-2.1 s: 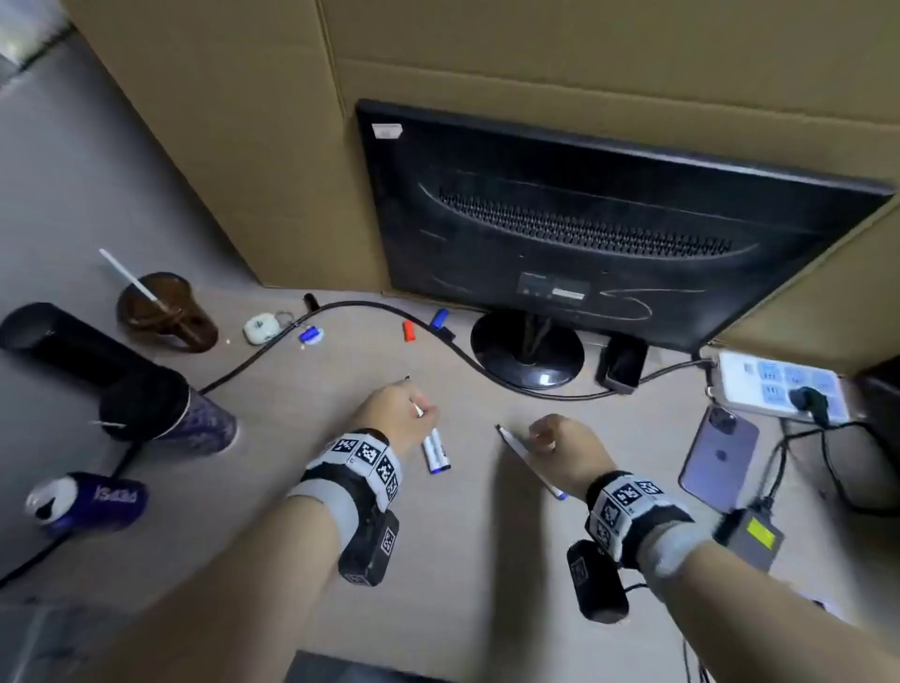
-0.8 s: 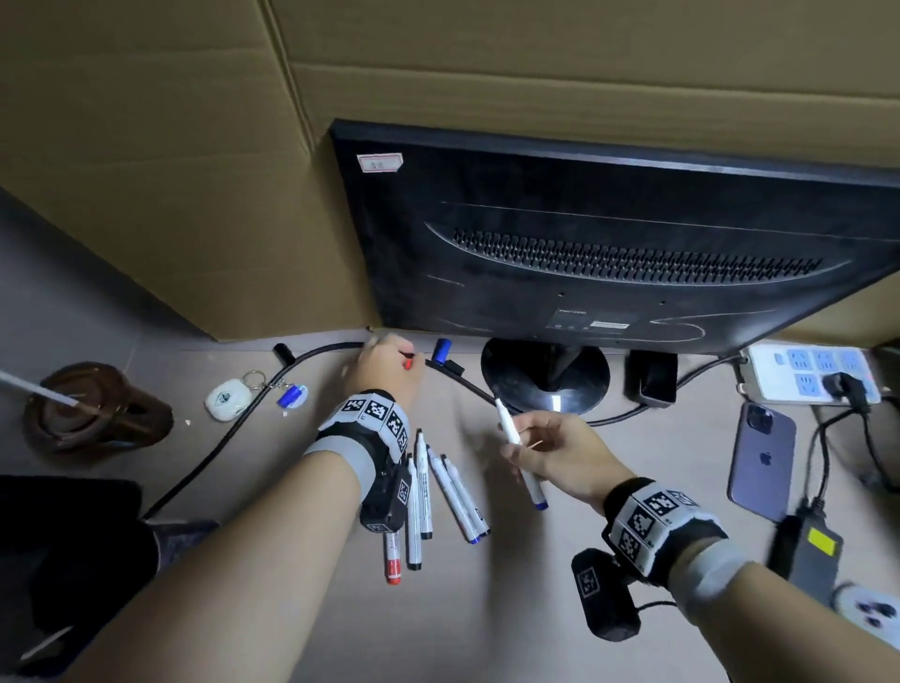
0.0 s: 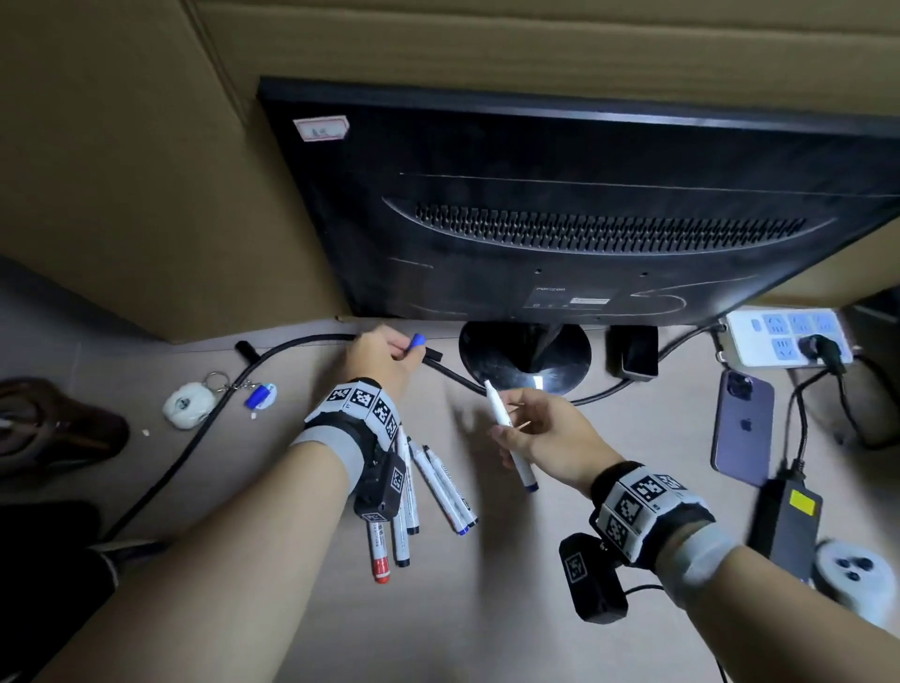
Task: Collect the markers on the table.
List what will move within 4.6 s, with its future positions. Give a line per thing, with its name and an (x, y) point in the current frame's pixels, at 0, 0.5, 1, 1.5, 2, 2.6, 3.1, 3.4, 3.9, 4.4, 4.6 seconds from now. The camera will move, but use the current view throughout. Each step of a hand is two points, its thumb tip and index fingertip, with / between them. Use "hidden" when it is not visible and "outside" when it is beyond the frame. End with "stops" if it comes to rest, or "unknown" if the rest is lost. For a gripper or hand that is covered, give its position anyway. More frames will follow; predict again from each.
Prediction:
white marker with blue end: (510, 437) (519, 462) (540, 535) (551, 524) (611, 536) (590, 507) (537, 486) (529, 495) hidden hidden hidden
white marker with blue end: (437, 489) (437, 489) (437, 489) (437, 489) (437, 489) (437, 489) (437, 489) (437, 489) (433, 486) (424, 445) (409, 442)
blue marker cap: (416, 341) (412, 413) (435, 457) (489, 489) (590, 494) (557, 455) (508, 447) (501, 453) hidden hidden hidden
left hand: (423, 346)/(414, 351) (413, 426)/(427, 403) (427, 442)/(433, 446) (480, 462)/(473, 463) (455, 439)/(484, 450) (418, 442)/(435, 458) (410, 473)/(404, 484) (400, 464)/(394, 469) (365, 460)/(360, 472) (277, 401)/(254, 385) (271, 399)/(261, 392)
right hand: (498, 432)/(492, 409) (504, 462)/(482, 418) (506, 531)/(483, 515) (516, 520)/(494, 511) (559, 462)/(612, 505) (557, 423)/(531, 470) (523, 488)/(526, 464) (489, 471)/(496, 453) (426, 488)/(445, 497) (419, 452)/(428, 453) (405, 446)/(412, 446)

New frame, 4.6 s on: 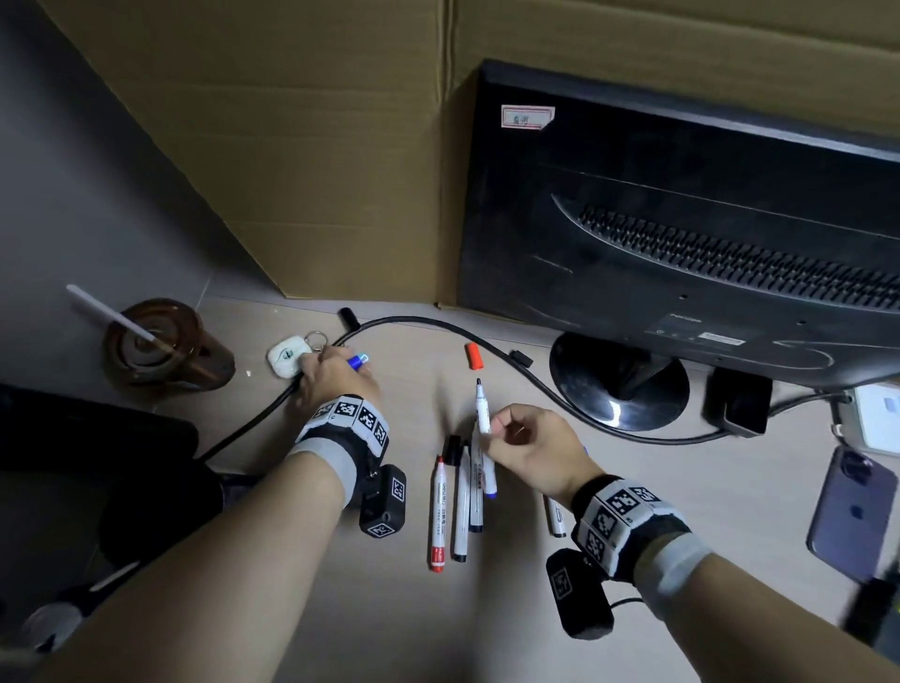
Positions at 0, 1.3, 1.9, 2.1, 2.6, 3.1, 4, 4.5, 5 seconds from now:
white marker with blue end: (485, 439) (587, 468) (608, 459) (608, 457) (586, 480) (579, 473) (647, 495) (689, 510) (624, 496)
white marker with red end: (439, 514) (439, 514) (439, 514) (439, 514) (439, 514) (439, 514) (439, 514) (439, 514) (446, 536)
blue marker cap: (356, 362) (510, 443) (513, 445) (499, 443) (489, 446) (517, 448) hidden hidden (613, 455)
left hand: (362, 368)/(353, 359) (501, 409)/(516, 435) (494, 426)/(511, 427) (479, 421)/(517, 441) (492, 426)/(495, 423) (520, 431)/(515, 425) (540, 414)/(573, 455) (473, 407)/(506, 436) (459, 481)/(439, 476)
right hand: (486, 443)/(492, 445) (611, 492)/(589, 475) (628, 483)/(610, 476) (627, 481)/(609, 472) (607, 509)/(592, 499) (599, 501)/(578, 490) (621, 481)/(675, 550) (683, 487)/(726, 540) (630, 497)/(610, 461)

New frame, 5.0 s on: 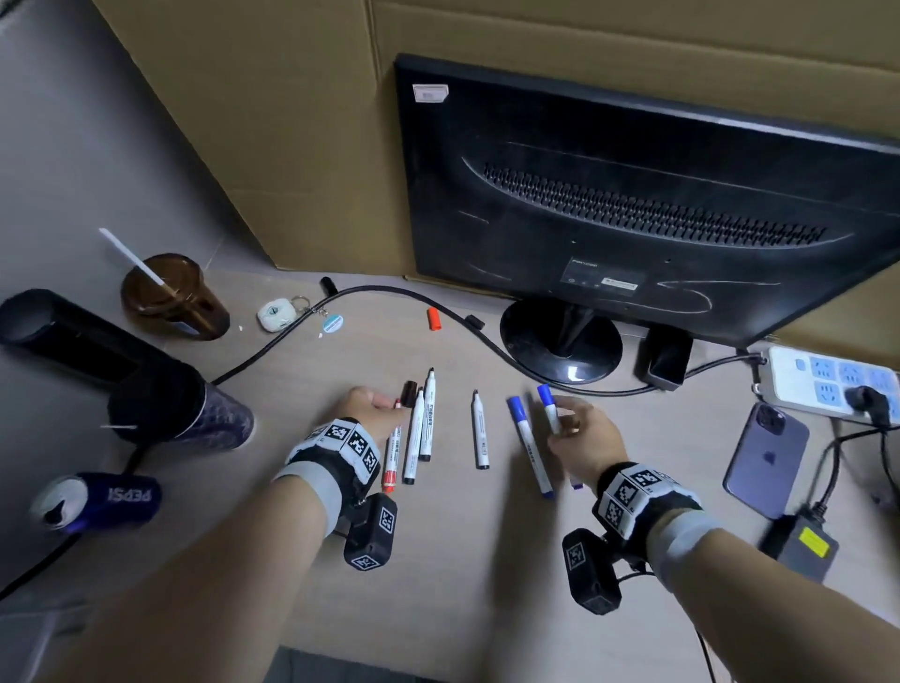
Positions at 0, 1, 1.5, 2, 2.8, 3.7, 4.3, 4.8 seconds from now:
white marker with blue end: (561, 439) (549, 447) stops
white marker with red end: (392, 451) (447, 356) (514, 350) (505, 345) (510, 420) (530, 447) (594, 475) (651, 500)
blue marker cap: (546, 396) hidden hidden hidden hidden hidden (525, 401) (525, 401)
red marker cap: (433, 318) (433, 318) (434, 306) (430, 307) (442, 365) (470, 391) hidden hidden
left hand: (410, 412)/(394, 410) (450, 356)/(444, 354) (447, 304)/(439, 328) (435, 315)/(434, 307) (430, 349)/(434, 357) (460, 372)/(458, 378) (473, 339)/(491, 371) (445, 366)/(459, 386)
right hand: (559, 432)/(545, 403) (448, 395)/(453, 390) (515, 386)/(512, 376) (511, 381)/(509, 373) (510, 428)/(490, 398) (526, 437)/(507, 418) (542, 372)/(589, 426) (587, 352)/(574, 403)

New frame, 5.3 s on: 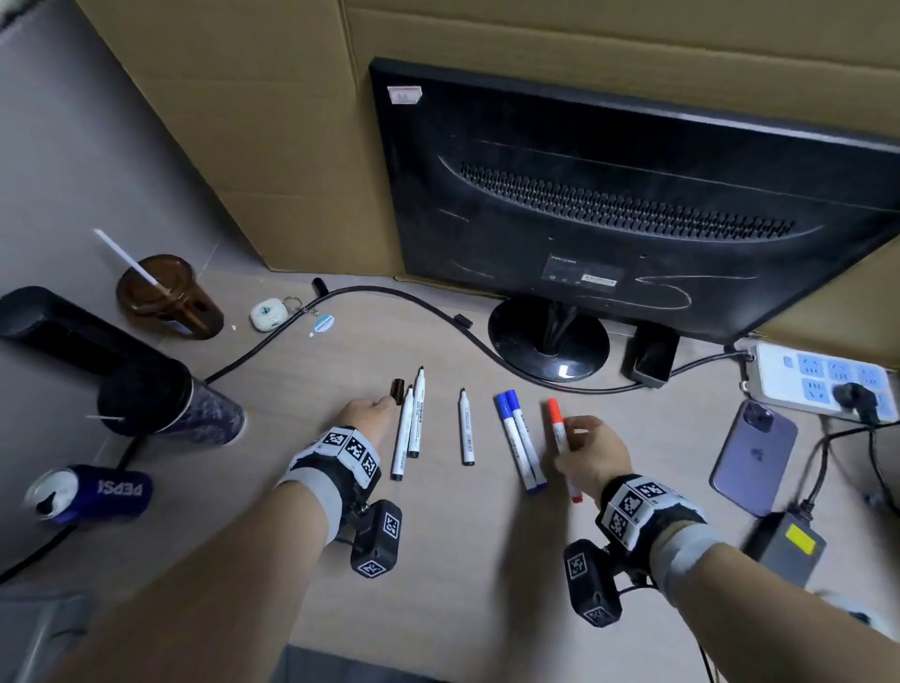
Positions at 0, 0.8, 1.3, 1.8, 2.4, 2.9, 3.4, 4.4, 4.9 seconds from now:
white marker with red end: (565, 453) (551, 449) (542, 446) stops
white marker with black end: (465, 427) (465, 424) (462, 436) (416, 446) (457, 403) (524, 367) (526, 365) (451, 439) (476, 456)
red marker cap: (554, 410) (536, 404) (525, 400) stops
black marker cap: (461, 321) (461, 321) (461, 321) (461, 321) (461, 321) hidden hidden (398, 383) (446, 411)
left hand: (387, 398)/(386, 428) (368, 388)/(369, 401) (372, 364)/(364, 377) (389, 355)/(383, 365) (409, 350)/(408, 356) (473, 313)/(464, 309) (478, 322)/(470, 314) (390, 365)/(394, 362) (446, 398)/(433, 371)
right hand: (564, 461)/(561, 427) (465, 412)/(473, 409) (465, 432)/(469, 441) (420, 446)/(451, 448) (451, 411)/(464, 414) (520, 374)/(519, 377) (521, 375)/(520, 375) (452, 405)/(438, 404) (457, 418)/(458, 442)

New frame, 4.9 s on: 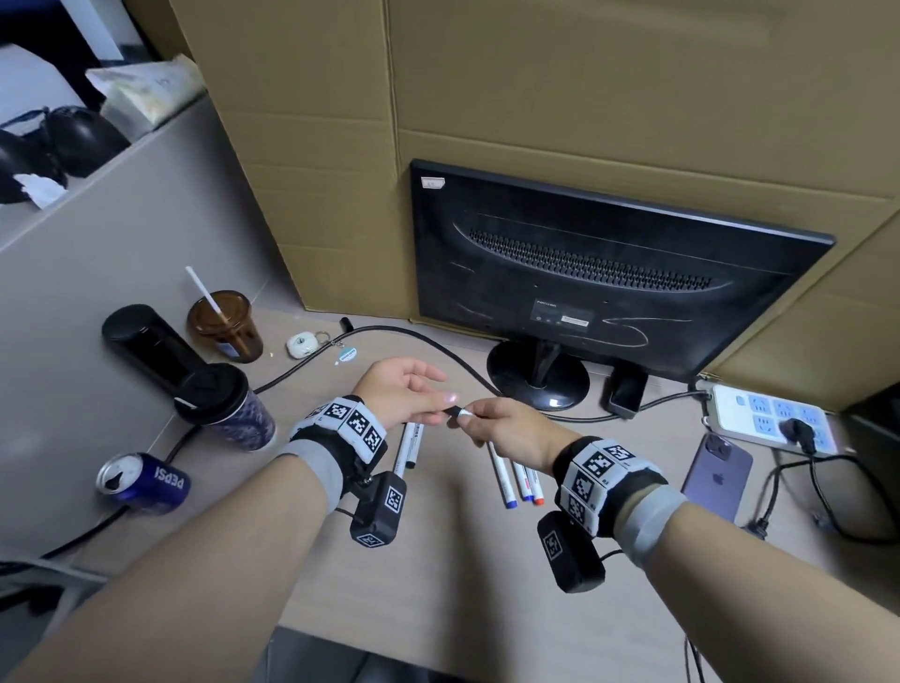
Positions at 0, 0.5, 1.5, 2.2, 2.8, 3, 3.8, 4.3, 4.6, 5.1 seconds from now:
white marker with black end: (475, 420) (471, 422) (466, 424) (462, 445) stops
white marker with black end: (415, 444) (415, 444) (415, 444) (413, 422) (442, 413) (447, 410) (455, 387) (454, 392) (456, 398) (481, 419)
black marker cap: (451, 411) (457, 419) (465, 431) hidden hidden hidden (466, 440) stops
black marker cap: (405, 414) (405, 414) (405, 414) (405, 414) (397, 402) (386, 385) (406, 374) (415, 380) (430, 385) (453, 392)
left hand: (452, 401)/(442, 382) (425, 379)/(426, 392) (403, 417)/(392, 412) (385, 412)/(387, 403) (401, 406)/(395, 401) (397, 391)/(398, 382) (403, 372)/(413, 367) (408, 373)/(420, 365) (425, 379)/(432, 369) (447, 403)/(453, 349)
right hand: (460, 414)/(460, 436) (503, 380)/(531, 422) (469, 449)/(475, 445) (413, 430)/(426, 436) (441, 430)/(447, 427) (444, 429)/(447, 417) (458, 389)/(450, 385) (460, 392)/(449, 390) (453, 393)/(443, 392) (457, 367)/(452, 417)

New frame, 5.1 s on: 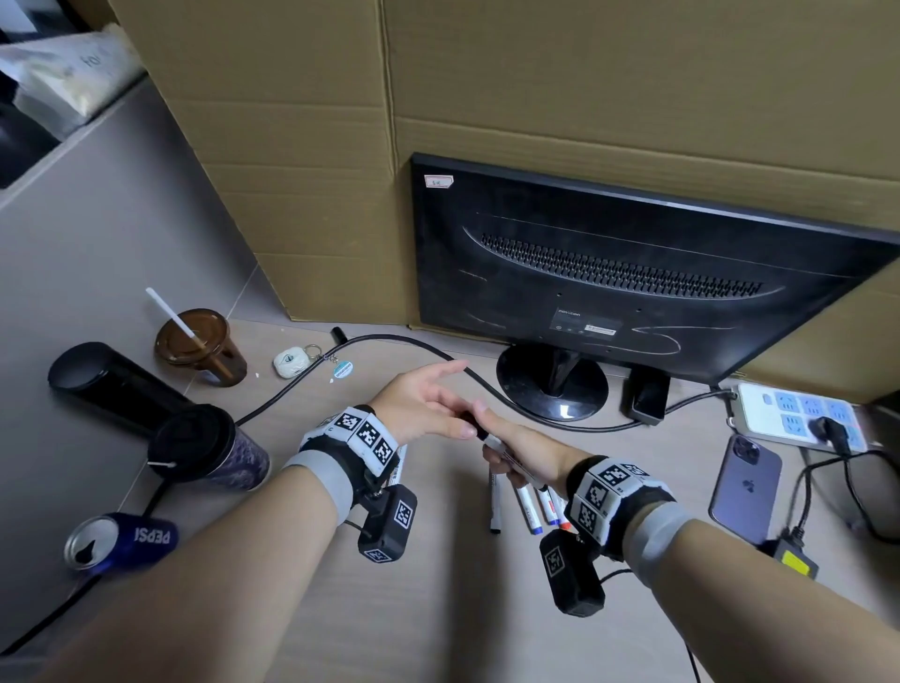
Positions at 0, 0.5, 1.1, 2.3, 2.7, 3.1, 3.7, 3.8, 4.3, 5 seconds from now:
white marker with black end: (508, 455) (539, 436) (490, 473) (495, 496) stops
white marker with black end: (398, 466) (398, 466) (398, 466) (426, 415) (449, 403) (446, 393) (449, 395) (451, 397) (462, 422) (483, 444)
black marker cap: (472, 423) (535, 403) (474, 428) hidden hidden (490, 445) (490, 445) (490, 445) hidden hidden
black marker cap: (339, 335) (339, 335) (339, 335) (339, 335) (339, 335) (340, 330) (342, 323) (347, 325) (398, 373) (443, 412)
left hand: (468, 436)/(467, 370) (448, 436)/(452, 400) (394, 459)/(388, 446) (431, 425)/(425, 415) (373, 363)/(378, 363) (351, 337)/(354, 329) (340, 332)/(335, 319) (344, 335)/(341, 312) (393, 370)/(395, 367) (436, 402)/(438, 401)
right hand: (478, 397)/(475, 453) (528, 382)/(553, 421) (471, 461)/(475, 464) (427, 398)/(434, 418) (443, 396)/(451, 408) (436, 390)/(445, 400) (439, 392)/(446, 400) (441, 391)/(449, 400) (453, 419)/(463, 432) (470, 438)/(480, 456)

